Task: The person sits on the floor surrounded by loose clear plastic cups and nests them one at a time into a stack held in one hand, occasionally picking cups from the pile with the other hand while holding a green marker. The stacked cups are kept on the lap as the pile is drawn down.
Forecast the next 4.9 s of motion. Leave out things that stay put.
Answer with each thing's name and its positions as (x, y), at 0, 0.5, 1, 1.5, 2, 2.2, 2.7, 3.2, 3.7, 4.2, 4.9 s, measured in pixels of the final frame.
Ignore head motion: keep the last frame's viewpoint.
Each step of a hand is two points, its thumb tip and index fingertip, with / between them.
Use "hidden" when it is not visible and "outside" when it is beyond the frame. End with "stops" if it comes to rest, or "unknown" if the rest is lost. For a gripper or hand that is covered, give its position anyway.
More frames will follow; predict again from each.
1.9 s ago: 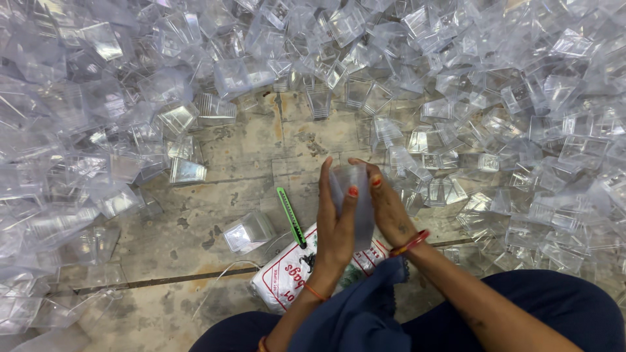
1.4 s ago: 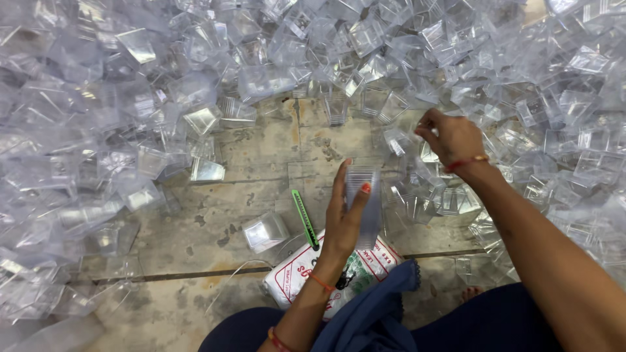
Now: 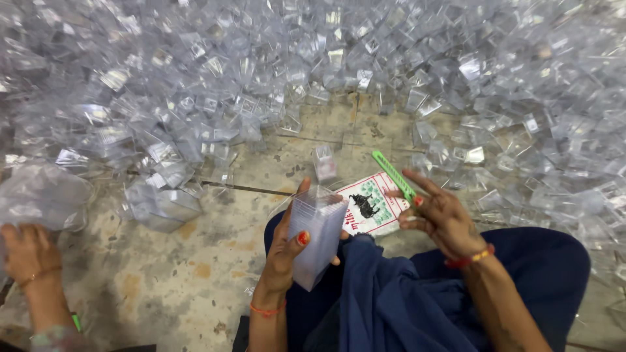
stack of clear plastic cups: (315, 238) (323, 287) (338, 299) (360, 285) (392, 274) (394, 276) (377, 256) (389, 261) (392, 262) (393, 259) (352, 252)
green utility knife: (394, 177) (432, 206) (415, 230) (411, 231) (392, 234) (393, 237) (431, 245) (426, 259) (420, 256) (421, 263) (408, 265)
left hand: (309, 233)/(308, 179) (321, 255)/(318, 191) (335, 262)/(333, 201) (354, 271)/(356, 212) (387, 280)/(395, 225) (388, 286)/(397, 230) (368, 270)/(366, 210) (377, 283)/(378, 220) (384, 286)/(388, 224) (381, 282)/(386, 222) (357, 263)/(342, 216)
right hand: (417, 200)/(406, 174) (428, 224)/(410, 214) (424, 250)/(403, 240) (423, 250)/(408, 263) (409, 268)/(393, 263) (408, 270)/(392, 265) (432, 255)/(410, 235) (396, 288)/(422, 277) (394, 279)/(388, 257) (396, 277)/(395, 273) (392, 266)/(407, 281)

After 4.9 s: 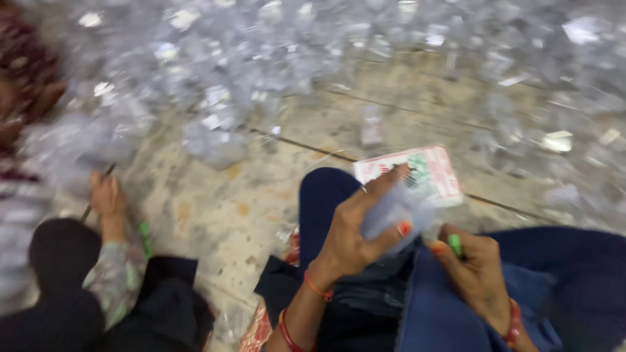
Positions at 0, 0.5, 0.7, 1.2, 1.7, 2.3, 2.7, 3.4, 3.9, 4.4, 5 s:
stack of clear plastic cups: (396, 217) (231, 215) (220, 192) (221, 180) stops
green utility knife: (454, 244) (569, 225) (618, 248) outside (530, 147) (512, 141) (531, 139) (516, 145) (540, 139) (506, 131) (487, 132)
stack of clear plastic cups: hidden hidden hidden hidden hidden hidden (486, 144) (476, 150) (447, 152) (456, 153) (454, 152)
left hand: (398, 230)/(391, 180) (228, 206)/(241, 200) (221, 179)/(230, 176) (202, 179)/(204, 175) (410, 171)/(416, 161) (456, 185)/(481, 181) (476, 177)/(475, 151) (478, 174)/(477, 120) (437, 129)/(455, 136) (447, 130)/(464, 140) (447, 129)/(461, 137)
right hand: (434, 242)/(448, 260) (562, 209)/(542, 210) (617, 227)/(597, 218) outside (513, 156)/(517, 150) (502, 144)/(509, 139) (507, 144)/(504, 139) (491, 150)/(491, 145) (522, 143)/(528, 134) (505, 135)/(510, 129) (487, 136)/(490, 126)

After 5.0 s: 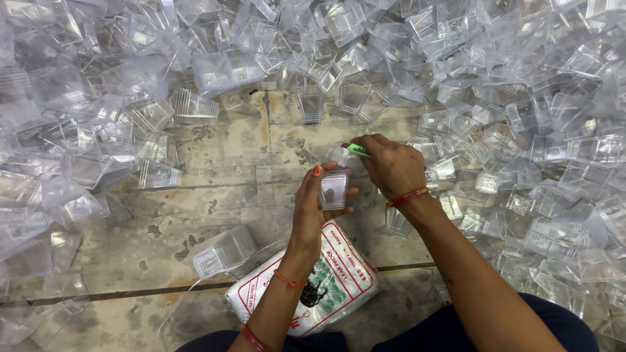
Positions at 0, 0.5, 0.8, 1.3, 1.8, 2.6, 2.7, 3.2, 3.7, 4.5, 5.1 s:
green utility knife: (359, 151) (383, 135) (380, 140) (387, 131) (358, 153) (399, 122) (413, 166) (399, 185) (377, 260) (367, 258) (363, 251)
stack of clear plastic cups: (334, 191) (320, 198) (326, 200) (341, 198) (337, 181) (336, 185) (361, 197) (362, 208) (344, 294) (337, 289) (337, 278)
clear plastic cup: hidden hidden hidden hidden hidden (368, 136) (378, 173) hidden hidden hidden hidden
left hand: (315, 171)/(335, 164) (305, 173)/(314, 162) (327, 174)/(335, 164) (326, 166)/(347, 165) (333, 162)/(330, 147) (329, 155)/(345, 154) (372, 185)/(368, 182) (362, 193)/(358, 187) (372, 321)/(343, 249) (354, 320)/(323, 266) (353, 305)/(330, 250)
right hand: (360, 154)/(359, 142) (364, 142)/(365, 138) (364, 150)/(359, 149) (367, 143)/(369, 130) (350, 160)/(354, 166) (376, 143)/(382, 108) (395, 178)/(395, 138) (377, 174)/(371, 157) (366, 257)/(347, 224) (350, 256)/(331, 223) (351, 248)/(332, 224)

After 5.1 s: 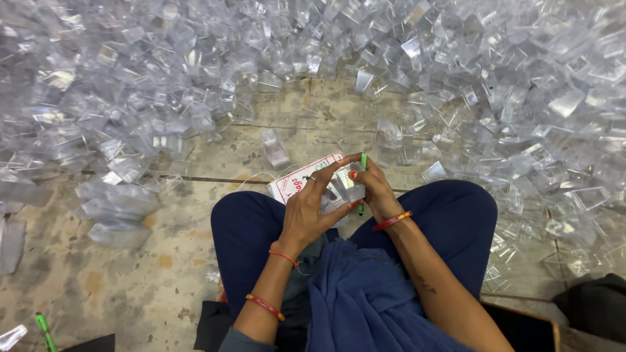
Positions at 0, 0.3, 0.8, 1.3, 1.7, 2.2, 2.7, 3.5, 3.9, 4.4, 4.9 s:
green utility knife: (363, 181) (366, 186) (353, 188) (358, 190) (362, 191) (381, 137) (316, 203) (338, 187) (389, 131) (431, 127) (346, 139)
stack of clear plastic cups: (342, 191) (347, 196) (331, 208) (214, 281) (222, 273) (291, 233) (279, 253) (274, 248) (320, 212) (335, 201) (343, 208)
white and red milk bags packet: (308, 186) (308, 186) (308, 186) (324, 185) (344, 211) (344, 223) (338, 218) (350, 225) stops
left hand: (350, 207)/(338, 160) (353, 211)/(346, 167) (336, 193)/(327, 172) (172, 264)/(200, 237) (178, 262)/(208, 229) (270, 211)/(287, 200) (249, 228)/(272, 216) (254, 226)/(270, 209) (306, 190)/(329, 187) (339, 188)/(340, 181) (352, 196)/(347, 193)
right hand: (354, 174)/(345, 163) (360, 176)/(349, 170) (345, 191)/(338, 183) (313, 189)/(309, 168) (343, 188)/(346, 186) (381, 145)/(386, 137) (312, 225)/(315, 200) (340, 204)/(341, 184) (382, 134)/(383, 134) (424, 127)/(423, 124) (334, 154)/(345, 128)

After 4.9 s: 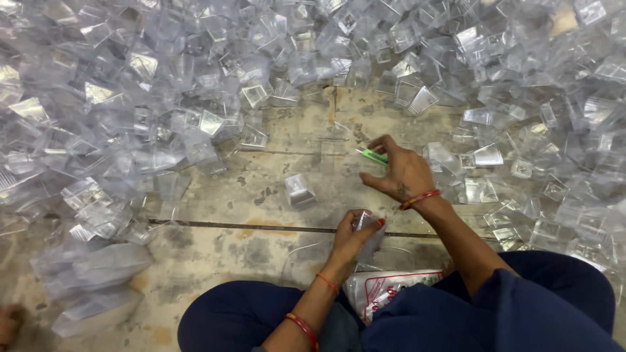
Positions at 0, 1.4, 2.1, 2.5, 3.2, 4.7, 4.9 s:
green utility knife: (375, 156) (297, 201) (379, 149) (407, 171) (431, 163) (411, 181) (406, 181)
stack of clear plastic cups: (368, 235) hidden (360, 228) (363, 232) (361, 231) (384, 234) (379, 231)
left hand: (380, 222)/(371, 215) (372, 220)/(369, 211) (338, 197)/(365, 193) (361, 206)/(366, 196) (359, 205)/(365, 198) (389, 219)/(388, 216) (385, 215)/(383, 211)
right hand: (360, 175)/(374, 142) (298, 217)/(283, 185) (367, 157)/(370, 145) (396, 185)/(409, 176) (425, 184)/(434, 159) (399, 196)/(391, 190) (395, 193)/(386, 189)

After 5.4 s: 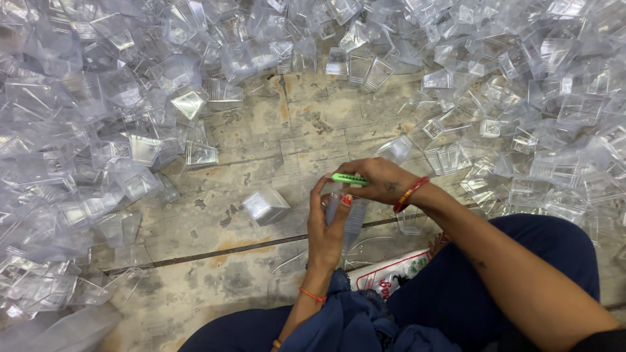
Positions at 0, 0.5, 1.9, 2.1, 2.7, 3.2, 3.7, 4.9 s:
green utility knife: (349, 179) (376, 189) (372, 189) (372, 186) (367, 200) (368, 188) (365, 204) (356, 145)
stack of clear plastic cups: (346, 217) (339, 219) (335, 208) (334, 206) (332, 203) (336, 203) (328, 207) (341, 221)
clear plastic cup: (394, 151) (394, 151) (394, 151) (394, 151) (394, 151) (394, 151) (394, 151) (329, 169)
left hand: (347, 199)/(335, 180) (319, 196)/(327, 179) (330, 203)/(325, 173) (334, 205)/(326, 175) (342, 206)/(327, 177) (344, 208)/(326, 176) (324, 200)/(309, 171) (324, 190)/(346, 187)
right hand: (342, 191)/(335, 174) (357, 208)/(381, 199) (351, 210)/(378, 203) (349, 213)/(381, 203) (351, 208)/(368, 205) (351, 212)/(375, 198) (350, 212)/(374, 211) (343, 153)/(328, 154)

